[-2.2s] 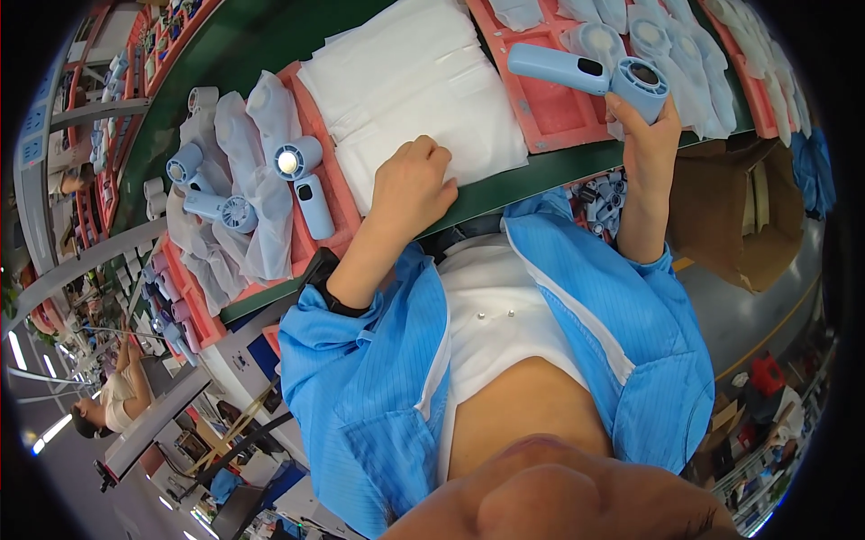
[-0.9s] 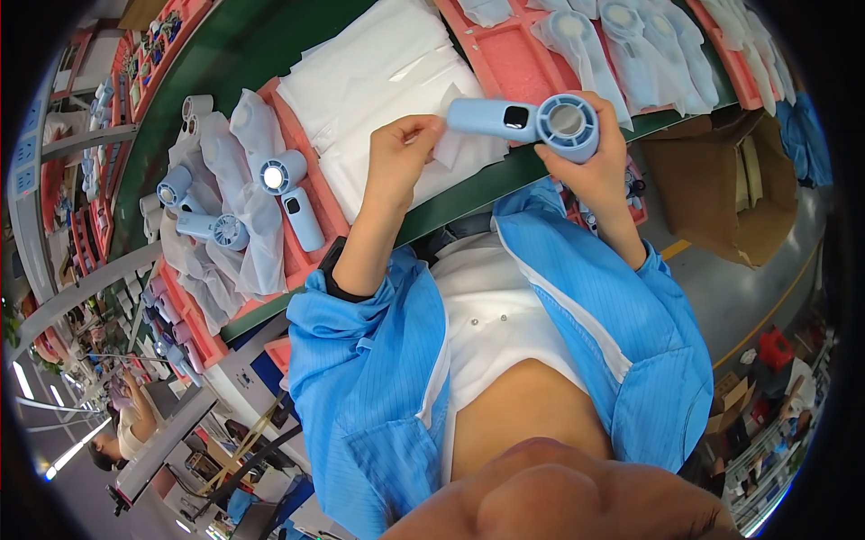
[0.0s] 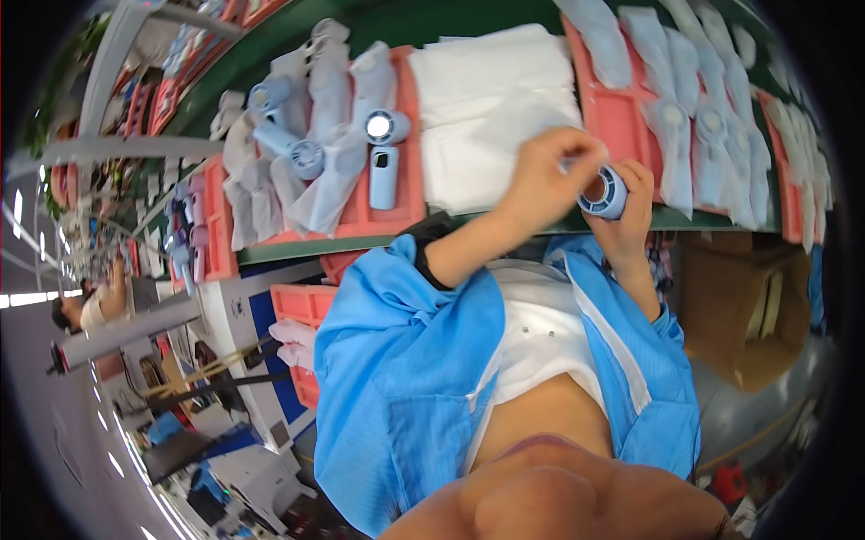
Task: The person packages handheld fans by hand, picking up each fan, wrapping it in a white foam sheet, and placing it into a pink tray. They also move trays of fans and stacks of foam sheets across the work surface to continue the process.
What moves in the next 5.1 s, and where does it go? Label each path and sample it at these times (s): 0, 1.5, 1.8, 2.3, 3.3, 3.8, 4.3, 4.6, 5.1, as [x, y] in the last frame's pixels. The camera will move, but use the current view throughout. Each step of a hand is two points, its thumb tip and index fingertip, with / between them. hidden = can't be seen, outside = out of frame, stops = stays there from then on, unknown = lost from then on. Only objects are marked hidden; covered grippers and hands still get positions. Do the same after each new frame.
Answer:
light blue handheld fan: [588, 185] [537, 98] [575, 144] [589, 128] [582, 115] [370, 198] hidden hidden hidden
white foam sleeve: [527, 148] [540, 93] [570, 136] [589, 132] [580, 127] [365, 239] hidden hidden hidden
pink tray of wrapped fans: [662, 121] [662, 121] [662, 121] [668, 115] [676, 125] [644, 213] hidden hidden hidden
left hand: [597, 162]/[594, 154] [547, 128]/[532, 112] [537, 80]/[533, 76] [572, 119]/[560, 106] [570, 52]/[571, 44] [217, 141]/[289, 41] unknown
right hand: [592, 192]/[617, 163] [559, 144]/[587, 118] [586, 189]/[609, 154] [759, 182]/[772, 182] [770, 191]/[770, 169] unknown

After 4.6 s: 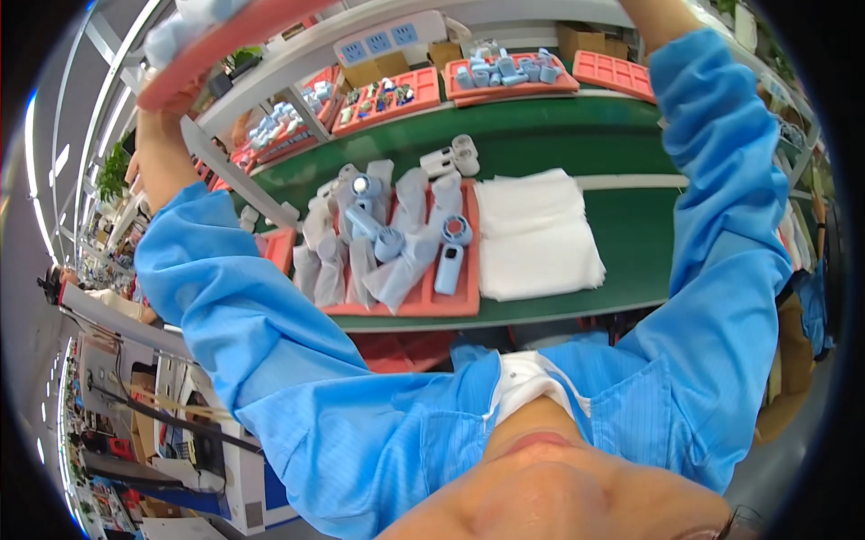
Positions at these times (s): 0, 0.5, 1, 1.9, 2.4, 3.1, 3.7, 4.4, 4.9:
pink tray of wrapped fans: [236, 30] [334, 23] hidden hidden hidden hidden hidden hidden hidden
pink compartment tray: hidden hidden [658, 462] [626, 504] [705, 498] [673, 208] [651, 221] stops
white handheld fan: [446, 154] [446, 154] [446, 154] [446, 154] [446, 154] [446, 154] [446, 154] [522, 123] [567, 108]
left hand: [173, 48]/[186, 39] [224, 59]/[229, 54] [253, 87]/[247, 79] [518, 152]/[521, 133] [443, 225]/[446, 209] [398, 293]/[400, 287] [542, 211]/[544, 206] [549, 214]/[560, 193] [562, 206]/[558, 198]

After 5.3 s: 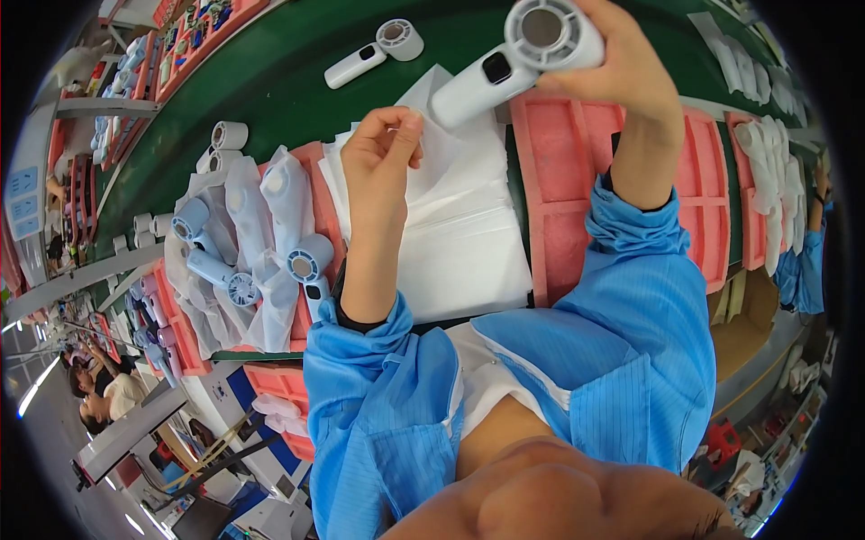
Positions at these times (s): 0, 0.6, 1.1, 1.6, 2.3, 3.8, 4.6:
white handheld fan: [511, 65] [392, 86] [356, 127] [361, 89] [541, 14] stops
white foam sleeve: [426, 121] [379, 75] [379, 116] [356, 87] [541, 14] stops
white handheld fan: [374, 54] [374, 54] [374, 54] [393, 47] [423, 36] [417, 94] outside
white foam sleeve: hidden hidden hidden hidden [408, 150] [392, 129] outside
left hand: [418, 120]/[419, 122] [467, 141]/[449, 105] [430, 141]/[386, 98] [369, 110]/[340, 107] [477, 137]/[467, 132] [434, 141]/[391, 99] [469, 117]/[450, 104]
right hand: [533, 79]/[527, 11] [429, 89]/[410, 25] [438, 147]/[406, 83] [442, 107]/[442, 74] [444, 41]/[447, 5] [455, 130]/[416, 72] [488, 18]/[499, 3]

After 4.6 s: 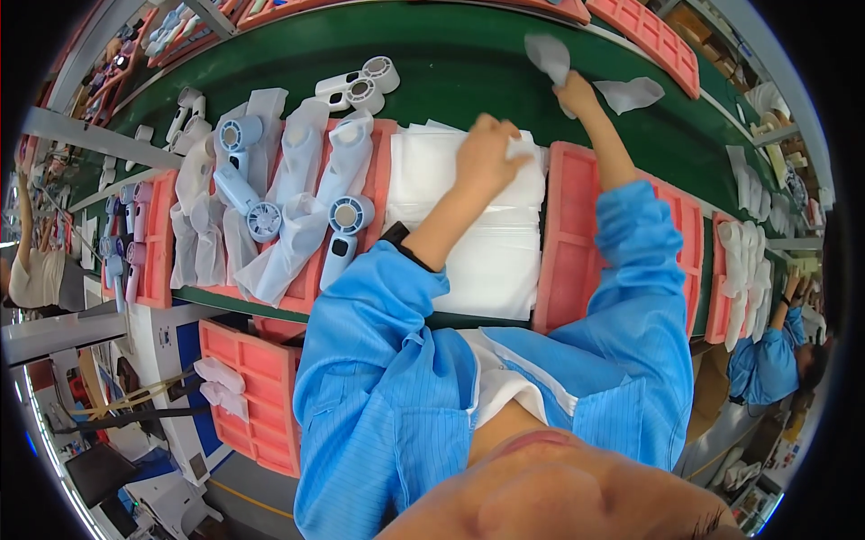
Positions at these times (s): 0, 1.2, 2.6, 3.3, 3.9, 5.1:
white handheld fan: [551, 65] [640, 103] stops
white foam sleeve: [550, 62] [640, 103] stops
white handheld fan: [358, 78] [527, 140] [487, 97] [585, 85] stops
white foam sleeve: [466, 159] [464, 139] [482, 96] [585, 85] stops
white handheld fan: [347, 97] [347, 97] [347, 97] [391, 105] [605, 119] [535, 106]
white foam sleeve: hidden hidden hidden [451, 160] [472, 159] [520, 103]
left hand: [516, 153]/[505, 137] [506, 134]/[505, 137] [478, 126]/[457, 117] [514, 184]/[508, 171] [501, 163]/[496, 163] [530, 158]/[528, 130]
right hand: [544, 84]/[555, 75] [549, 175]/[531, 115] [501, 133]/[509, 107] [420, 119]/[417, 79] [613, 136]/[612, 90] [510, 130]/[526, 74]

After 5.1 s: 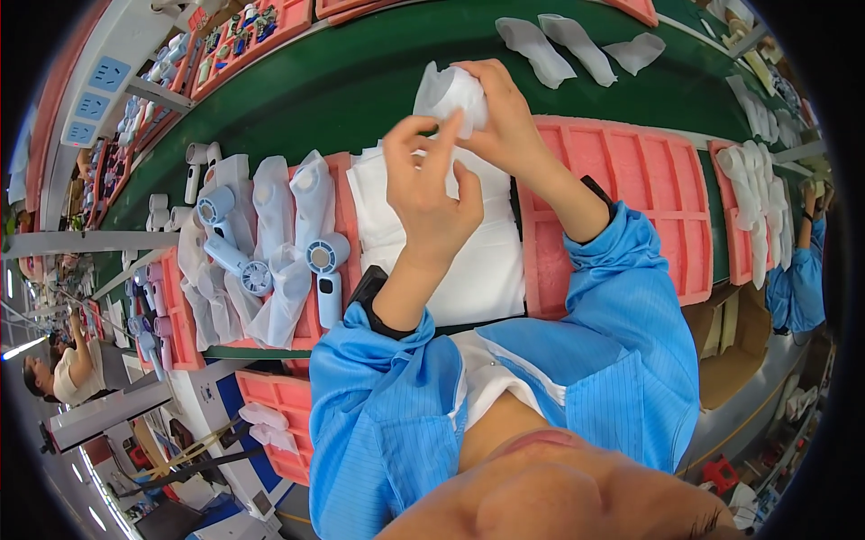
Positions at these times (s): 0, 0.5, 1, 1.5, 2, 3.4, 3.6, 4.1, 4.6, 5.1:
white handheld fan: [456, 99] [424, 102] [418, 98] [470, 32] [537, 48] stops
white foam sleeve: [449, 97] [421, 99] [431, 89] [470, 28] [537, 48] stops
light blue handheld fan: [327, 275] [327, 275] [327, 275] [327, 275] [326, 279] [403, 122] [433, 100] [478, 152] [551, 168] [687, 132]
white foam sleeve: hidden hidden hidden [422, 160] [433, 150] [402, 110] [434, 102] [473, 144] [543, 160] [687, 129]
left hand: [476, 151]/[461, 124] [434, 155]/[397, 130] [450, 132]/[417, 137] [453, 122]/[439, 114] [496, 152]/[490, 151] [424, 145]/[408, 128] [450, 157]/[423, 120] [459, 184]/[415, 142] [441, 184]/[434, 174] [322, 216]/[295, 208]
right hand: [455, 125]/[450, 63] [467, 138]/[450, 101] [471, 118]/[465, 87] [481, 61]/[487, 50] [354, 261]/[318, 241] [433, 137]/[399, 92] [438, 120]/[437, 45] [495, 188]/[492, 145] [573, 197]/[563, 173] [677, 135]/[689, 121]

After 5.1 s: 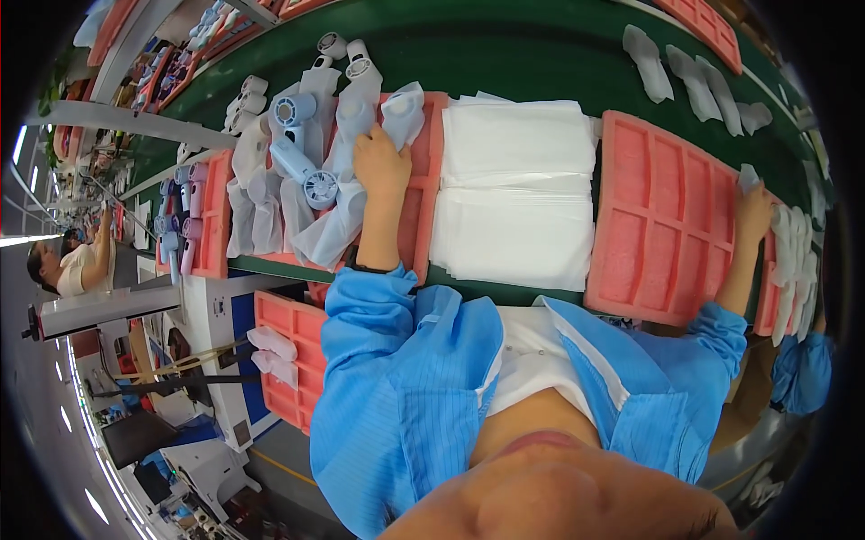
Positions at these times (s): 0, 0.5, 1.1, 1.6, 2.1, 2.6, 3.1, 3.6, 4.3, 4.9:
light blue handheld fan: [749, 182] [752, 208] stops
white foam sleeve: [749, 180] [752, 208] stops
foam-wrapped blue fan: [400, 124] [557, 105] [734, 196] stops
foam-wrapped blue fan: [354, 128] [354, 128] [360, 95] [666, 150] [722, 184] [715, 193] stops
foam-wrapped blue fan: [333, 227] [333, 227] [333, 227] [333, 227] [333, 227] [360, 197] [455, 181] [742, 260] [743, 282] [743, 282]
light blue handheld fan: [305, 173] [305, 173] [305, 173] [305, 173] [305, 173] [325, 174] [345, 171] [341, 158] [528, 95] [605, 39]
left hand: [402, 149]/[378, 134] [492, 153]/[492, 118] [366, 123]/[342, 91] [403, 93]/[373, 50] [292, 130]/[261, 116] [357, 231]/[338, 201] [407, 216]/[390, 177] [344, 187]/[330, 152] [516, 119]/[511, 36] [573, 114]/[559, 93]
right hand: [739, 182]/[752, 174] [532, 110]/[524, 91] [692, 155]/[718, 128] [655, 164]/[659, 128] [712, 194]/[737, 182] [535, 219]/[506, 177] [437, 190]/[435, 166] [740, 287]/[759, 290] [546, 125]/[532, 49] [606, 58]/[634, 38]

